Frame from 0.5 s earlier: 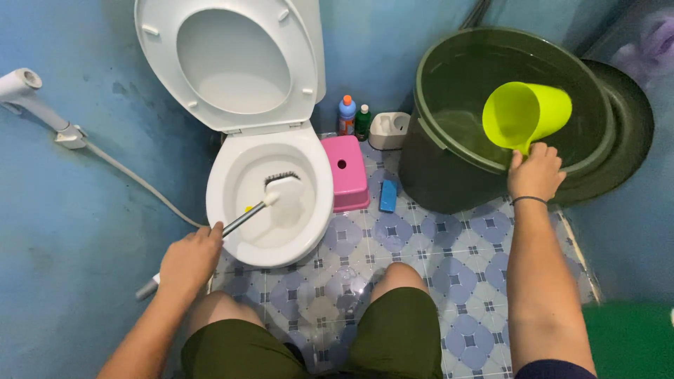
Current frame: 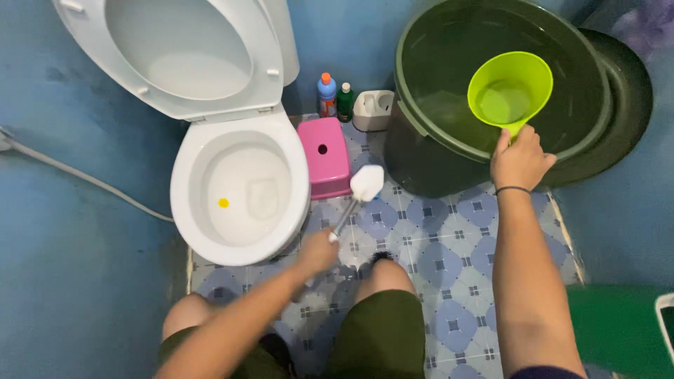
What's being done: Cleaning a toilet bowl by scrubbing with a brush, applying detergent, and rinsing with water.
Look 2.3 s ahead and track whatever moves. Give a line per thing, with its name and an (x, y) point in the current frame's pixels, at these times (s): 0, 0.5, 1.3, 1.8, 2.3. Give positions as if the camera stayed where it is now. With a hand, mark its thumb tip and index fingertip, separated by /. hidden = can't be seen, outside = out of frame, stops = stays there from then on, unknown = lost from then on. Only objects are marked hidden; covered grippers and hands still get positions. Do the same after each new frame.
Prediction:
white toilet brush with metal handle: (343, 219) (375, 255) (342, 214) stops
lime green water dipper: (510, 93) (506, 92) (496, 100) (506, 96) (501, 92)
left hand: (334, 244)/(334, 230) (375, 278)/(372, 262) outside outside outside

